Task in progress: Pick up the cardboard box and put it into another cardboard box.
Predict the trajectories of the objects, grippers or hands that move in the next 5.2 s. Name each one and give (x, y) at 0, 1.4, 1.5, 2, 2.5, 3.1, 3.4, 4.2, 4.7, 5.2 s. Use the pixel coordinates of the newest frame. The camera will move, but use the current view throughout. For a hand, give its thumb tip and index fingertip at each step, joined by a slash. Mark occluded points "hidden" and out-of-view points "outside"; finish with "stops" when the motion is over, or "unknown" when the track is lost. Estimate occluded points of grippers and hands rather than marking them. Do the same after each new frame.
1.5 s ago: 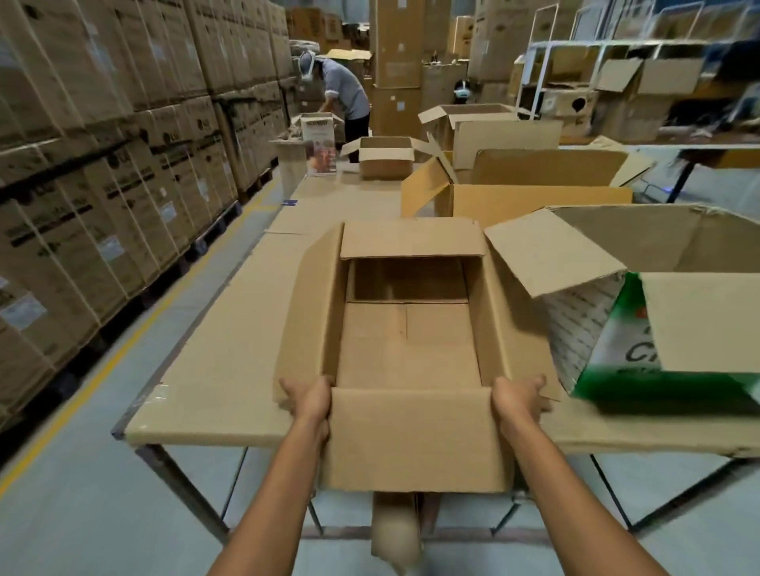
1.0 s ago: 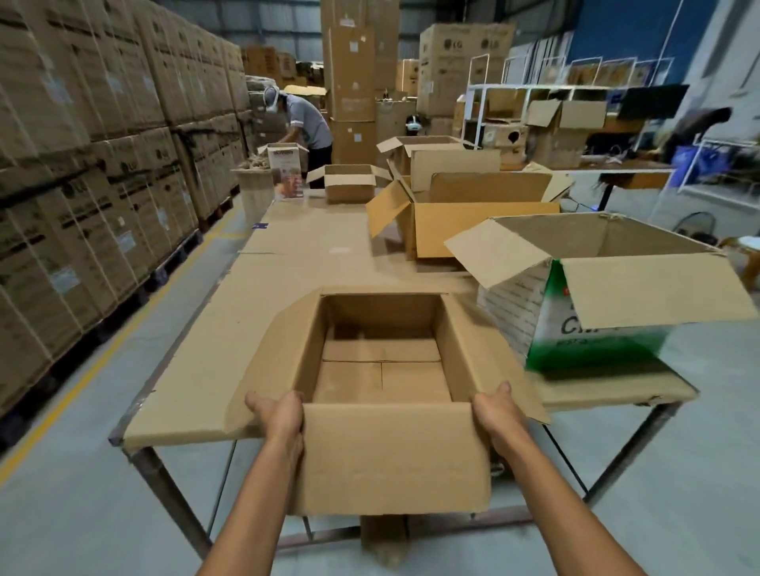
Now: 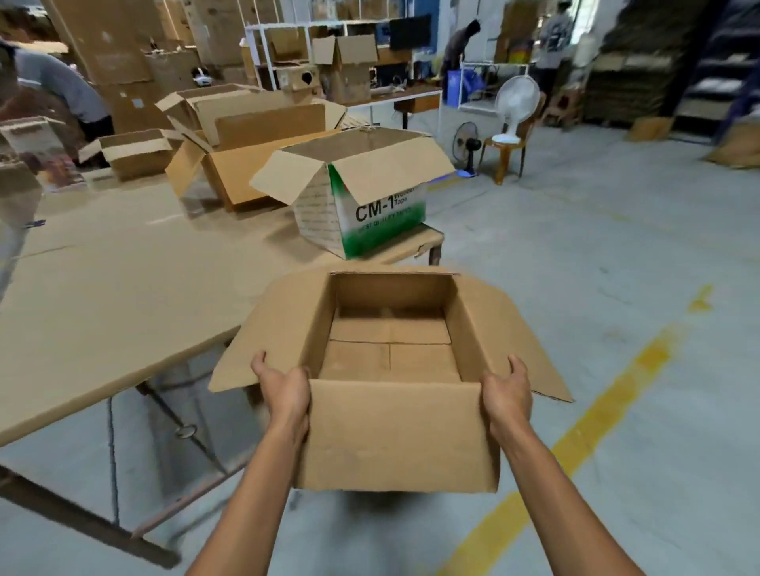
shallow brown cardboard box: (392, 371) (600, 355) (594, 337) (565, 249) (536, 188) (475, 142) (446, 111) (380, 50) (332, 53) (300, 78)
left hand: (300, 375)/(262, 353) (526, 312)/(516, 303) (525, 298)/(514, 291) (512, 227)/(506, 226) (491, 181)/(492, 173) (448, 145)/(445, 139) (423, 117)/(421, 108) (368, 54)/(368, 47) (333, 50)/(332, 44) (307, 80)/(305, 73)
right hand: (485, 373)/(512, 356) (682, 346)/(682, 353) (669, 326)/(669, 332) (621, 244)/(620, 247) (575, 178)/(572, 179) (503, 136)/(502, 133) (475, 113)/(474, 107) (394, 54)/(392, 46) (331, 47)/(326, 38) (292, 67)/(282, 59)

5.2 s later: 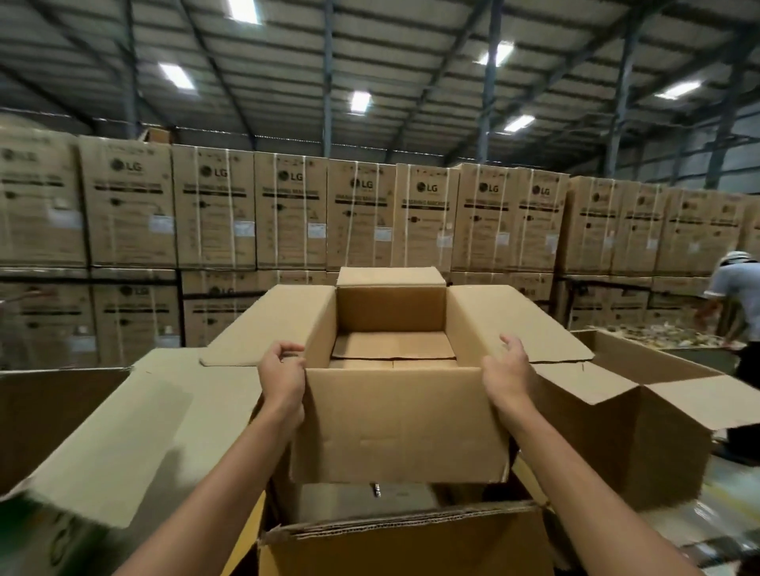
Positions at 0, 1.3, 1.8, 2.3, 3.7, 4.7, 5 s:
shallow brown cardboard box: (394, 371) (391, 442) (389, 455) (396, 455) hidden hidden hidden
left hand: (297, 362)/(303, 348) (314, 431)/(309, 427) (330, 465)/(315, 449) (403, 507)/(379, 515) outside outside outside
right hand: (491, 357)/(503, 332) (464, 434)/(468, 426) (447, 459)/(450, 436) (416, 496)/(422, 517) outside outside outside/(6, 450)

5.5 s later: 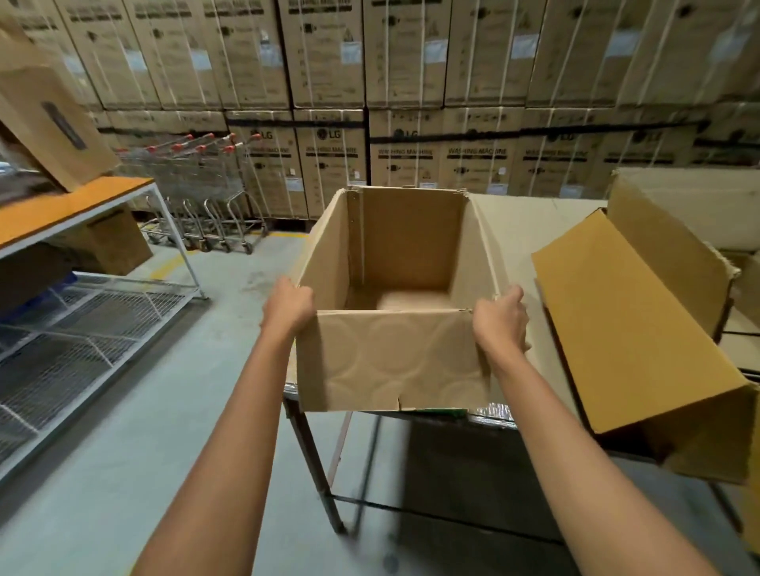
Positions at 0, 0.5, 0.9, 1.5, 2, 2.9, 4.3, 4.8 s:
green and white printed cardboard box: (398, 297) (399, 319) (391, 340) (563, 360) outside outside outside outside
left hand: (303, 297)/(301, 293) (294, 350)/(250, 330) (266, 422)/(269, 382) (355, 556)/(371, 458) (672, 350)/(689, 222) outside outside/(736, 246) outside/(721, 242)
right hand: (488, 305)/(517, 287) (494, 375)/(537, 371) (499, 435)/(552, 396) outside unknown

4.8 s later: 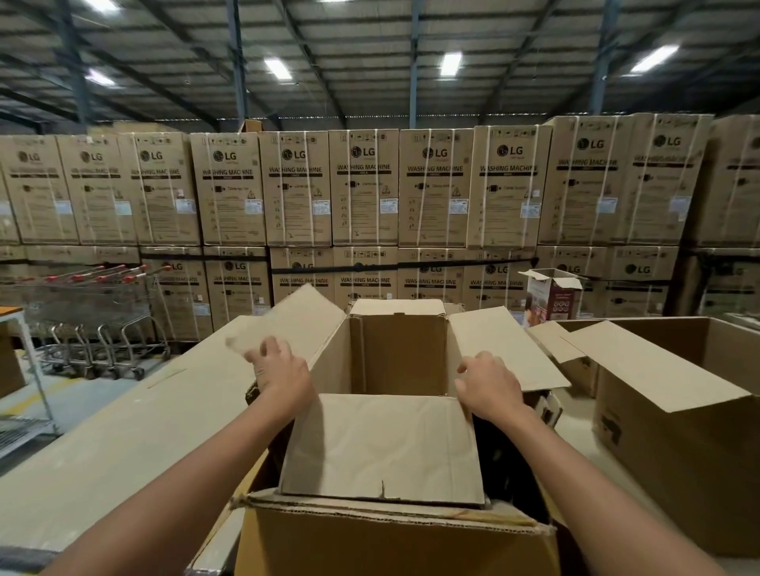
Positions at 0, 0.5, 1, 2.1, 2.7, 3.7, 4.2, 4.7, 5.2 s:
green and white printed cardboard box: (392, 386) (399, 397) (405, 391) (394, 388) (392, 387) (469, 352) stops
left hand: (297, 375)/(287, 366) (346, 335)/(343, 320) (374, 332)/(375, 311) (381, 403)/(377, 384) (387, 441)/(377, 392) outside outside outside outside
right hand: (459, 374)/(460, 370) (442, 346)/(445, 328) (434, 344)/(441, 319) (410, 399)/(416, 382) (411, 456)/(429, 401) outside unknown

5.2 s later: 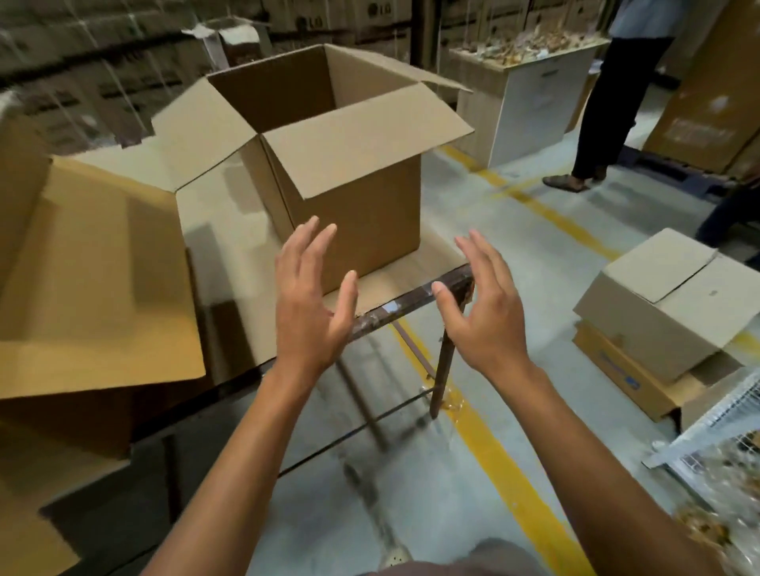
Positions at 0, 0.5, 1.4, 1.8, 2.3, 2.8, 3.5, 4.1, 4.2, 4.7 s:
deep plain brown cardboard box: (332, 166) (332, 166) (329, 169) (352, 166) (368, 184) (384, 223) outside hidden outside outside
left hand: (349, 271)/(330, 228) (277, 70)/(252, 56) (260, 142)/(233, 111) (298, 174)/(243, 158) (324, 290)/(254, 305) (312, 468)/(177, 473) unknown
right hand: (439, 283)/(457, 239) (411, 71)/(410, 47) (419, 91)/(407, 67) (465, 130)/(471, 96) (487, 237)/(544, 221) (601, 361)/(696, 289) unknown

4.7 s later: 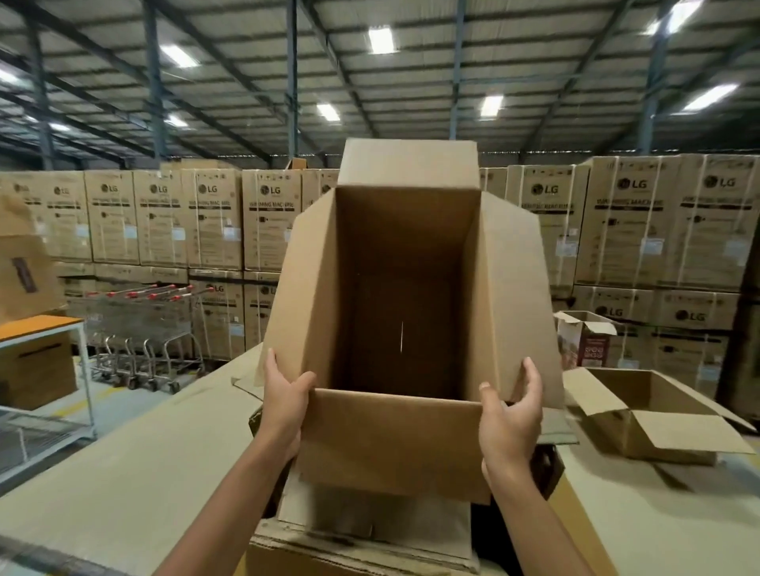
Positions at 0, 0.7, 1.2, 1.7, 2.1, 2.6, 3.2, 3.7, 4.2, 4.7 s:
deep plain brown cardboard box: (406, 327) (404, 366) (419, 330) (415, 391) (415, 401) (416, 423) (412, 424) (408, 407) (411, 382) (411, 382)
left hand: (312, 371)/(271, 343) (293, 343)/(272, 323) (302, 290)/(292, 278) (324, 369)/(315, 355) (338, 342)/(332, 334) (377, 341)/(373, 312) (373, 360)/(368, 347) (381, 400)/(381, 389) (487, 466)/(475, 390) outside
right hand: (486, 380)/(529, 355) (458, 368)/(472, 342) (474, 315)/(490, 298) (464, 395)/(462, 385) (452, 395)/(460, 399) (436, 358)/(451, 331) (433, 370)/(447, 373) (419, 415)/(439, 393) (548, 519)/(577, 461) unknown

